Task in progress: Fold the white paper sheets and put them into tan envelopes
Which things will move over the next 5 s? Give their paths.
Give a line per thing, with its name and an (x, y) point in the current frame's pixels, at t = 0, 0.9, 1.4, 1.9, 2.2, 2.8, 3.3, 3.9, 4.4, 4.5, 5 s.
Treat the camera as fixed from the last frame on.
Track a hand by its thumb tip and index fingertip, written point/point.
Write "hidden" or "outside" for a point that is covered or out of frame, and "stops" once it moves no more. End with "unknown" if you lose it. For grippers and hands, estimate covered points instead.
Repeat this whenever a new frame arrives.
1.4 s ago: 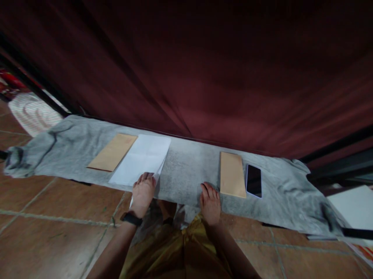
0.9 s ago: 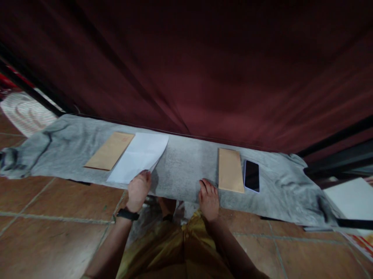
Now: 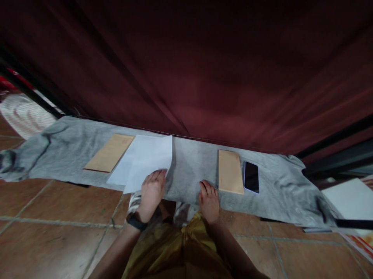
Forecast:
white paper sheet: (149, 160) (185, 170) stops
left hand: (163, 178)/(166, 171) (198, 198)/(205, 193) (201, 201)/(203, 189) (183, 178)/(183, 167) (184, 176)/(184, 166) (204, 163)/(204, 157) (186, 153)/(181, 146) (187, 188)/(188, 175) (172, 195)/(180, 186) (170, 194)/(180, 187) (168, 192)/(173, 188)
right hand: (202, 193)/(199, 183) (209, 185)/(207, 179) (207, 187)/(204, 177) (188, 179)/(186, 170) (191, 177)/(191, 167) (197, 176)/(199, 167) (196, 175)/(199, 165) (196, 174)/(197, 165) (194, 200)/(192, 186) (196, 203)/(192, 188) (203, 191)/(198, 190)

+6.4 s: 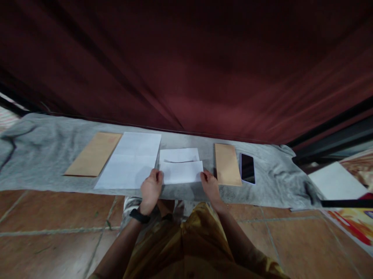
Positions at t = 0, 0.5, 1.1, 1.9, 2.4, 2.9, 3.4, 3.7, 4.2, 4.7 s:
right hand: (202, 174)/(200, 176) (201, 171)/(200, 173) (202, 169)/(200, 172) (201, 169)/(200, 172) (201, 168)/(200, 171) (201, 167)/(199, 172) (202, 168)/(201, 171) (202, 168)/(202, 171) (202, 169)/(202, 171) (202, 168)/(203, 167)

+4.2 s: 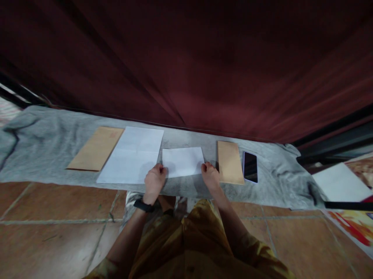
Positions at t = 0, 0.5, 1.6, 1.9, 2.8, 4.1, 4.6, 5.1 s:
left hand: (164, 169)/(163, 169) (164, 168)/(162, 169) (183, 169)/(182, 160) (186, 173)/(185, 163) (183, 177)/(184, 166) (183, 179)/(175, 166) (186, 167)/(182, 157) (185, 163)/(180, 153)
right hand: (204, 166)/(204, 168) (204, 166)/(205, 164) (187, 169)/(188, 159) (188, 169)/(188, 160) (184, 165)/(185, 156) (189, 159)/(190, 151) stops

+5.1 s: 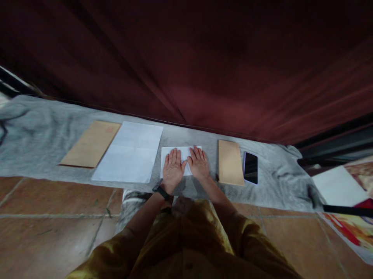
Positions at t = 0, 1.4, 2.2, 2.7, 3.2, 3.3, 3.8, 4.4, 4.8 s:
left hand: (185, 162)/(179, 151) (180, 160)/(174, 149) (184, 176)/(183, 164) (183, 190)/(178, 174) (180, 189)/(177, 175) (179, 188)/(178, 174) (181, 180)/(183, 168) stops
right hand: (189, 158)/(190, 149) (183, 178)/(182, 167) (191, 178)/(192, 166) (191, 178)/(192, 166) (180, 182)/(179, 172) (181, 183)/(179, 172) (186, 178)/(184, 169) (200, 174)/(199, 166) (186, 172)/(183, 163)

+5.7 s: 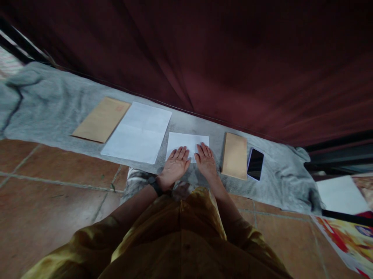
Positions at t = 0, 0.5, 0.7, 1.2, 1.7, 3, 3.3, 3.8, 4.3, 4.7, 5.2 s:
white paper sheet: (188, 147) (188, 148) (188, 148) (188, 148) (188, 148) (189, 148) (204, 145) (197, 149) (188, 149) stops
left hand: (189, 162)/(189, 152) (191, 151)/(190, 141) (188, 149)/(186, 138) (183, 158)/(179, 145) (181, 161)/(179, 148) (181, 161)/(179, 149) (182, 160)/(180, 148) (184, 157)/(184, 149) (176, 159)/(179, 151) (174, 159)/(177, 149) (194, 157)/(191, 145)
right hand: (196, 155)/(197, 146) (196, 155)/(197, 146) (196, 155)/(198, 146) (196, 155)/(198, 146) (196, 155)/(197, 146) (208, 155)/(207, 154) (213, 162)/(215, 161) (191, 164)/(191, 165) (193, 163)/(188, 162) (195, 158)/(193, 149) (196, 158)/(193, 149)

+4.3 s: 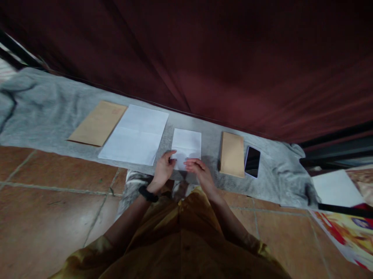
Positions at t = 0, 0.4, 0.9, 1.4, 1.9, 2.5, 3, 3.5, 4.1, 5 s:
left hand: (174, 160)/(177, 152) (173, 159)/(175, 150) (192, 157)/(188, 145) (185, 162)/(183, 149) (185, 161)/(183, 150) (184, 161)/(183, 149) (185, 147)/(181, 136) (181, 164)/(184, 154) (174, 173)/(177, 159) (178, 173)/(183, 162)
right hand: (191, 163)/(186, 162) (193, 158)/(191, 150) (194, 158)/(191, 150) (194, 158)/(191, 150) (193, 157)/(191, 149) (188, 148)/(190, 140) (191, 148)/(193, 141) (190, 150)/(193, 141) (188, 168)/(191, 157) (185, 173)/(186, 162)

